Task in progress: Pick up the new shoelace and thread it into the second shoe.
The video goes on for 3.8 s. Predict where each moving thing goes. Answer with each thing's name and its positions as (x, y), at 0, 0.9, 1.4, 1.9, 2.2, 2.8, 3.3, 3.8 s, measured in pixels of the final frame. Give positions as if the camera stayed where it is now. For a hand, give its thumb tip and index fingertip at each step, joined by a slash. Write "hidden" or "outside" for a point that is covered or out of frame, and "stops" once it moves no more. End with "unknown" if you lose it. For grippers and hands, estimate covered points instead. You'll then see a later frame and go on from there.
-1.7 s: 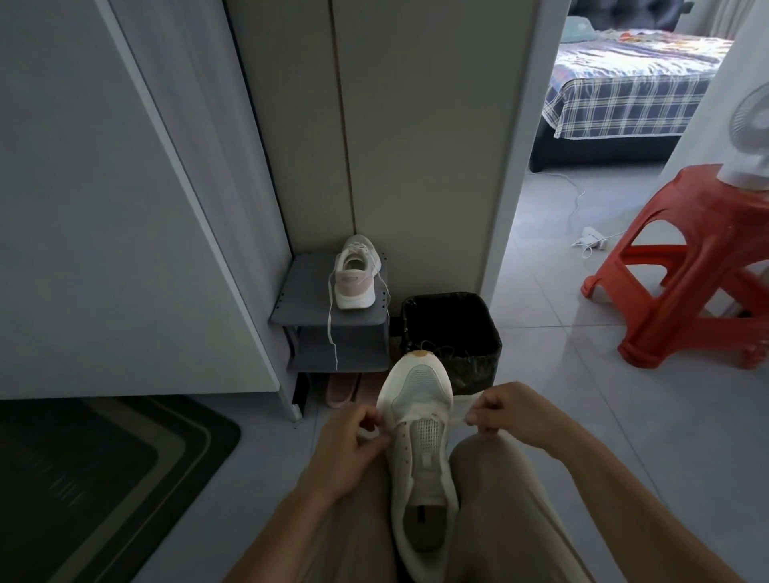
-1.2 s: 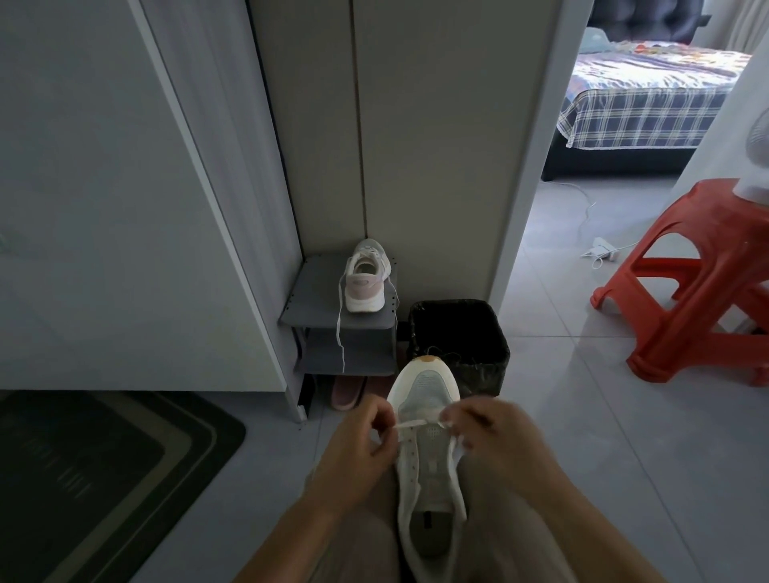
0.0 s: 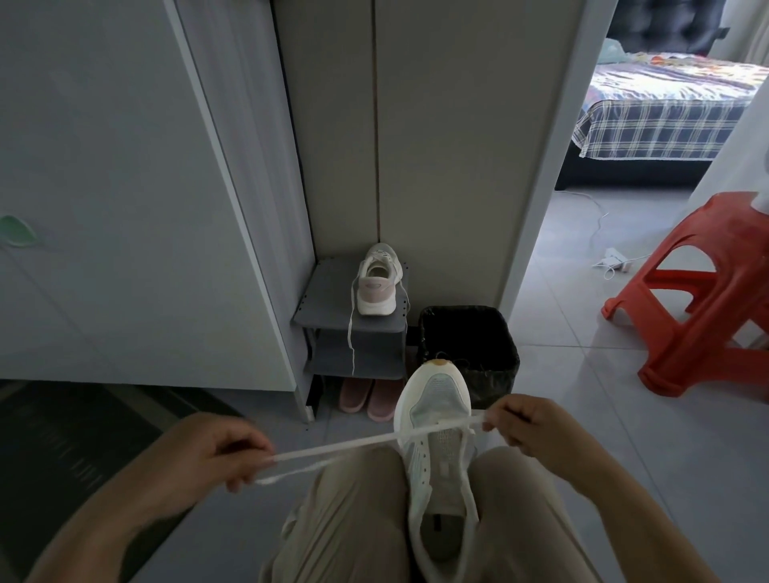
white shoelace: (390, 438) (445, 437) (445, 431) (441, 436) (437, 424) (424, 426) stops
left hand: (270, 459)/(275, 465) (374, 453)/(383, 454) (419, 475)/(417, 486) (421, 474)/(427, 487) (453, 448)/(426, 417) (413, 437)/(415, 422) stops
right hand: (487, 411)/(482, 431) (546, 411)/(554, 423) (424, 448)/(415, 458) (435, 452)/(432, 457) (442, 421)/(439, 420) (425, 424)/(424, 446) (431, 422)/(429, 418) (428, 420)/(428, 435)

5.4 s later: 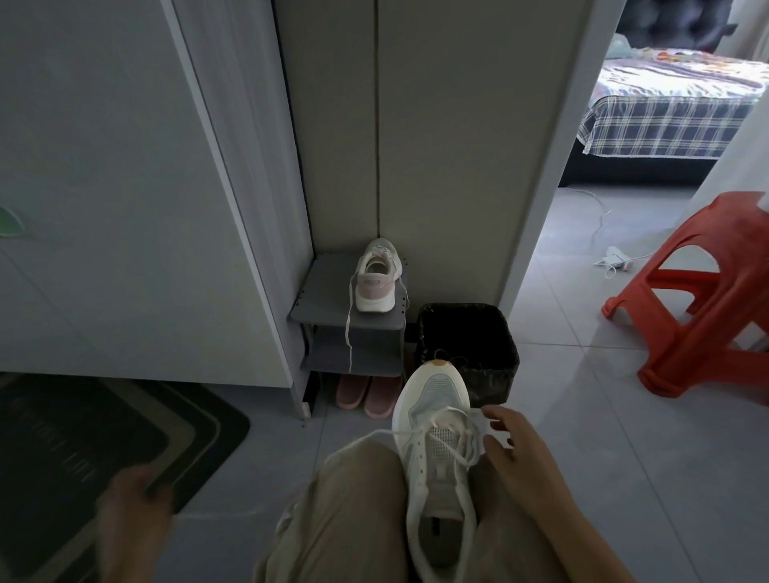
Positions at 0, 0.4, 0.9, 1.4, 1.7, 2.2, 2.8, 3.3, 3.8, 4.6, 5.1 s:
white shoelace: (415, 433) (441, 434) (399, 437) (410, 437) (427, 425) (429, 431) (440, 431) (438, 434) (439, 433) (439, 441) (438, 446)
left hand: (180, 482)/(175, 468) (418, 424)/(417, 423) (326, 455)/(329, 466) (338, 442)/(344, 413) (425, 431)/(425, 422) (386, 446)/(393, 447) (418, 426)/(418, 430) (409, 435)/(413, 439) (382, 436)/(381, 440) (465, 461)/(471, 486) (450, 475)/(458, 513)
right hand: (481, 435)/(476, 410) (482, 433)/(474, 417) (446, 434)/(432, 414) (454, 474)/(432, 446) (435, 431)/(433, 434) (464, 410)/(466, 411) (468, 435)/(467, 442) (480, 438)/(485, 449) (504, 440)/(517, 466) (501, 456)/(495, 470) (454, 457)/(442, 471)

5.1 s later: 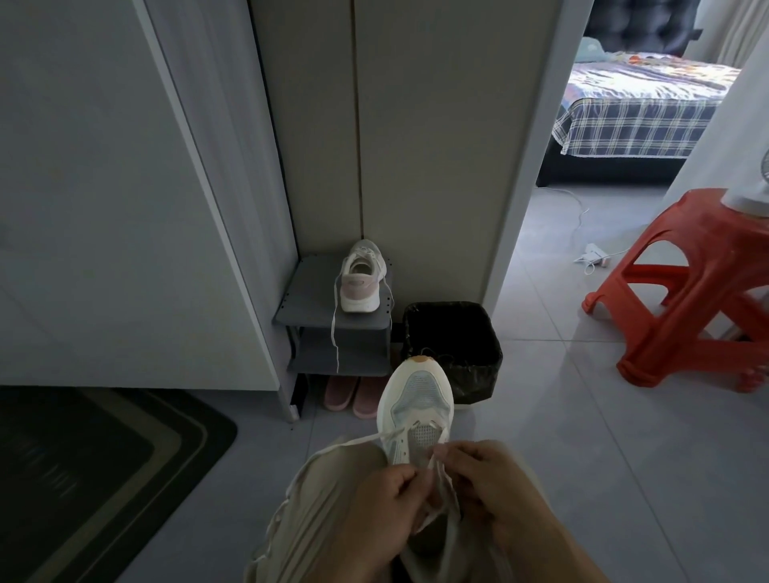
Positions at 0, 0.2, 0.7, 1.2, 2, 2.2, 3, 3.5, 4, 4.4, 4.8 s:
white shoelace: (421, 439) (431, 449) (392, 434) (357, 424) (404, 425) (404, 433) (432, 429) (439, 440) (436, 417) (420, 426) (422, 432)
left hand: (432, 465)/(441, 501) (424, 481)/(430, 516) (342, 462)/(351, 481) (319, 425)/(331, 444) (298, 481)/(298, 498) (283, 476)/(296, 498) (430, 441)/(443, 441) (502, 387)/(503, 401) (433, 446)/(409, 437) (393, 436)/(398, 421) (390, 438)/(398, 420)
right hand: (436, 448)/(425, 463) (453, 428)/(442, 438) (428, 421)/(417, 437) (365, 464)/(339, 455) (539, 357)/(519, 357) (528, 380)/(510, 387) (380, 505)/(384, 484) (405, 463)/(402, 456) (434, 418)/(434, 420) (414, 428)/(422, 423) (415, 432)/(424, 425)

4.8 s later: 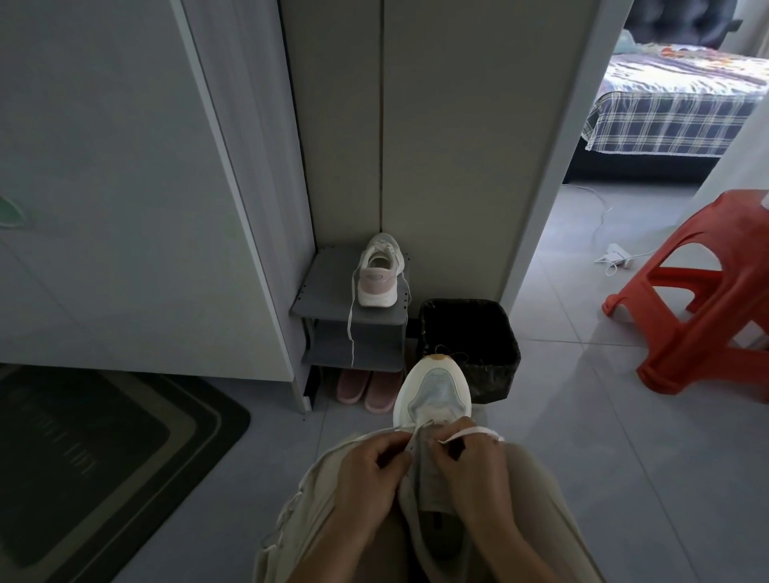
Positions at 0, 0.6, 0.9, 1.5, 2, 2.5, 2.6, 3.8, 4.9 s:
white shoelace: (442, 433) (441, 432) (442, 430) (396, 435) (423, 430) (443, 432) (441, 433) (429, 432) (414, 428)
left hand: (411, 438)/(419, 420) (407, 443)/(413, 425) (406, 429)/(413, 429) (247, 448)/(256, 448) (368, 435)/(375, 435) (421, 425)/(418, 413) (419, 432)/(413, 435) (388, 437)/(378, 450) (417, 421)/(423, 421)
right hand: (434, 432)/(442, 426) (425, 433)/(433, 431) (427, 434)/(432, 424) (454, 428)/(452, 427) (482, 450)/(476, 411) (475, 447)/(470, 427) (473, 442)/(471, 438) (457, 420)/(450, 412) (472, 431)/(470, 425)

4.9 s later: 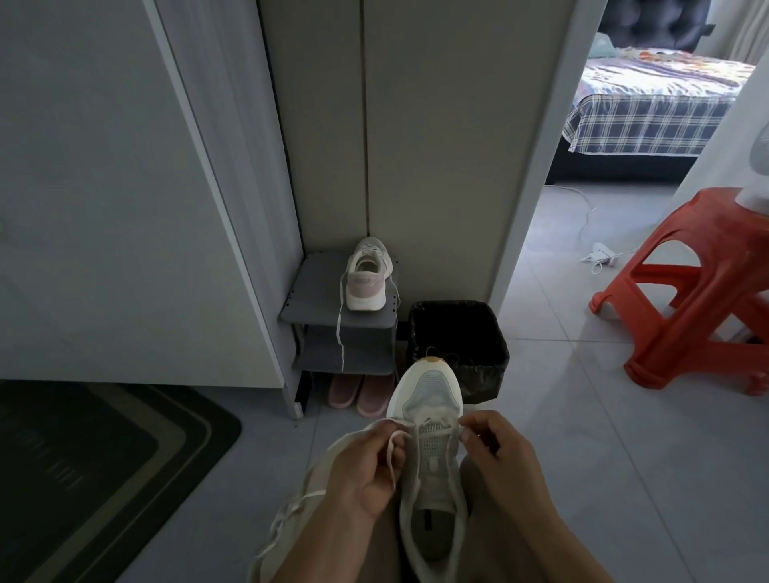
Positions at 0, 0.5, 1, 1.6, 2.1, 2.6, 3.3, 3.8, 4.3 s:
white shoelace: (402, 430) (389, 413) (372, 379) (455, 374) (471, 341) (433, 351) (393, 434) (368, 440) (427, 430)
left hand: (405, 423)/(411, 423) (385, 396)/(388, 401) (422, 420)/(412, 434) (421, 420)/(422, 417) (407, 384)/(413, 385) (315, 375)/(322, 371) (396, 410)/(416, 417) (342, 363)/(355, 358) (440, 434)/(450, 425)
right hand: (459, 431)/(457, 425) (397, 417)/(395, 397) (381, 366)/(377, 377) (456, 320)/(478, 328) (556, 257)/(575, 262) (623, 299)/(608, 306) (372, 476)/(362, 495) (396, 458)/(391, 444) (444, 432)/(448, 438)

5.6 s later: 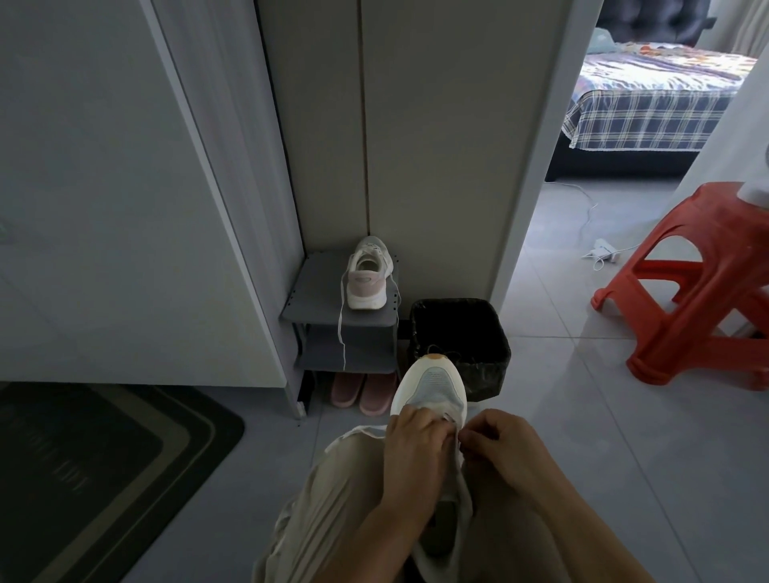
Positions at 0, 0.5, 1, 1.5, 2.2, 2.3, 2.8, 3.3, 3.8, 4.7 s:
white shoelace: (390, 429) (468, 438) (420, 428) (450, 434) (431, 423) (434, 425) (443, 424) (442, 424) (437, 423) (453, 429)
left hand: (460, 439)/(461, 444) (359, 433)/(360, 403) (389, 423)/(395, 412) (389, 429)/(397, 418) (418, 421)/(423, 416) (420, 425)/(425, 418) (443, 417)/(435, 412) (435, 417)/(434, 413) (414, 398)/(420, 394) (452, 437)/(445, 440)
right hand: (462, 430)/(460, 439) (688, 482)/(690, 509) (464, 437)/(471, 448) (576, 470)/(574, 471) (467, 432)/(467, 436) (482, 434)/(483, 439) (484, 441)/(478, 439) (467, 444)/(466, 444) (471, 433)/(468, 438) (459, 429)/(454, 431)

